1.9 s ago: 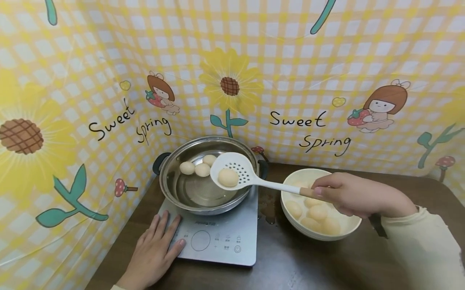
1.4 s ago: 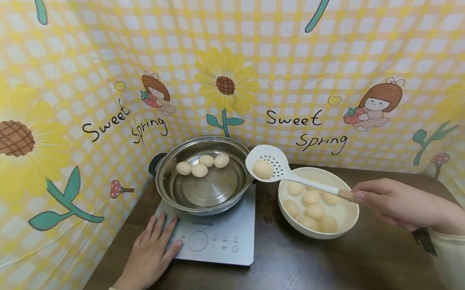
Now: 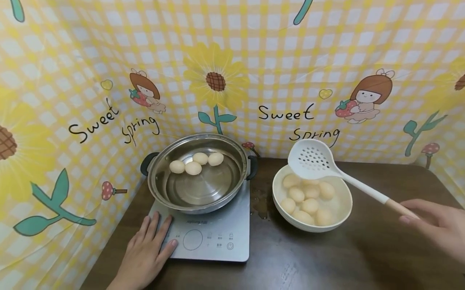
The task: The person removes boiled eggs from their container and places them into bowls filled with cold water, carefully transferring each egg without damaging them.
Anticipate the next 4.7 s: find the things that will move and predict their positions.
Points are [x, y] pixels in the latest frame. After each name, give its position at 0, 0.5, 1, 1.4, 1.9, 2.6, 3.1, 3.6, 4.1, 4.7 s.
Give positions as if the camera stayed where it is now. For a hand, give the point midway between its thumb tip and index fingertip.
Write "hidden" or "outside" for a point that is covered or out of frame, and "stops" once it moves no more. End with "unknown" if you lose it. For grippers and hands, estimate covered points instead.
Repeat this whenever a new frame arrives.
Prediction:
white slotted spoon with wooden handle: [349, 180] [336, 191] [302, 151] [254, 148] [247, 152] [255, 161] [252, 177] [241, 182] [226, 187] [225, 188]
pale boiled egg: [216, 159] [216, 159] [216, 159] [216, 159] [217, 162] [225, 178] [219, 197] [205, 200] [192, 198] [185, 196]
right hand: [386, 211] [378, 216] [342, 187] [289, 169] [278, 166] [289, 173] [286, 187] [277, 190] [265, 193] [261, 191]

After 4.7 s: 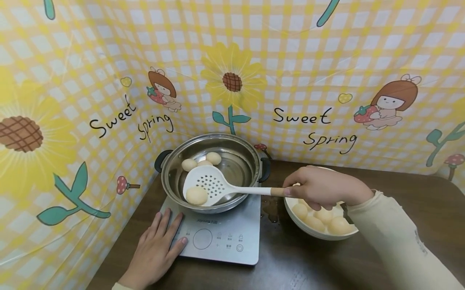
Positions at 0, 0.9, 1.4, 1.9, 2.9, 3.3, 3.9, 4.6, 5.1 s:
white slotted spoon with wooden handle: [238, 189] [256, 179] [270, 176] [289, 176] [337, 189] [351, 198] [360, 182] [325, 167] [271, 150]
pale boiled egg: [197, 195] [229, 165] [238, 164] [250, 167] [300, 170] [309, 187] [305, 186] stops
right hand: [275, 195] [294, 190] [308, 189] [328, 189] [389, 208] [397, 224] [400, 211] [367, 199] [309, 178]

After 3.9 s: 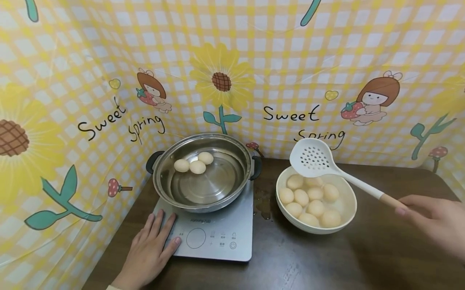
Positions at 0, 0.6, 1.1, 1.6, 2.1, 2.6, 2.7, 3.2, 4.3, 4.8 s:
white slotted spoon with wooden handle: [347, 176] [313, 163] [260, 148] [238, 145] [228, 152] [227, 164] [228, 167] [229, 167] [225, 142] [223, 150]
pale boiled egg: [198, 167] [198, 167] [198, 167] [198, 167] [198, 167] [198, 167] [198, 167] [198, 167] [198, 167] [185, 161]
right hand: [385, 203] [353, 192] [297, 174] [270, 164] [257, 167] [258, 174] [259, 176] [262, 176] [253, 160] [247, 164]

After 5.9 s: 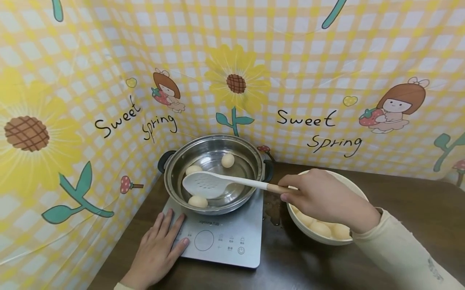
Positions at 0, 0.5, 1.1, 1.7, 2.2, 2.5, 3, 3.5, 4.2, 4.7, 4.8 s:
white slotted spoon with wooden handle: [237, 180] [233, 188] [235, 184] [258, 176] [281, 176] [296, 180] [315, 184] [344, 194] [383, 187] [360, 199] [358, 200]
pale boiled egg: [198, 201] [199, 197] [198, 176] [221, 165] [244, 163] [259, 164] [279, 165] [306, 172] [313, 192] hidden hidden
right hand: [272, 194] [268, 201] [271, 198] [295, 194] [322, 196] [340, 201] [362, 206] [389, 221] [417, 228] [406, 235] [401, 235]

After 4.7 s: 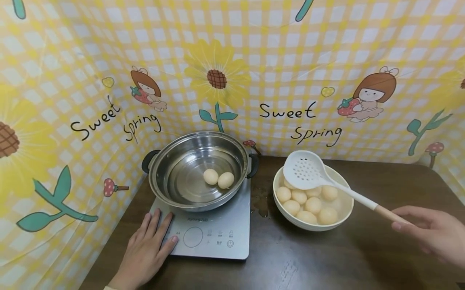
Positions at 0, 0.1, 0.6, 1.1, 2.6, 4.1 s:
white slotted spoon with wooden handle: [340, 187] [338, 188] [325, 169] [269, 163] [234, 181] [250, 164]
pale boiled egg: [226, 180] [226, 180] [226, 180] [226, 180] [197, 197] [214, 160]
right hand: [382, 218] [377, 218] [361, 204] [310, 187] [272, 188] [291, 178]

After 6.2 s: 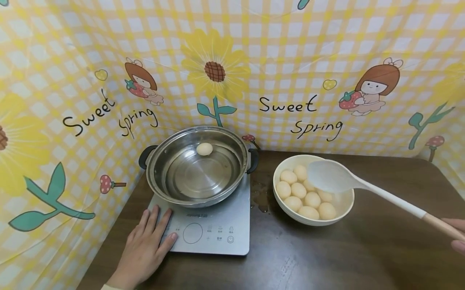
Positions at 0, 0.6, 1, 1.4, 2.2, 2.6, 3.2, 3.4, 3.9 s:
white slotted spoon with wooden handle: hidden hidden hidden [261, 138] [224, 140] [221, 150] [215, 173] [214, 181] [217, 185]
pale boiled egg: [204, 149] [204, 149] [204, 149] [204, 149] [204, 149] [176, 166] [155, 200] [160, 200] [154, 196]

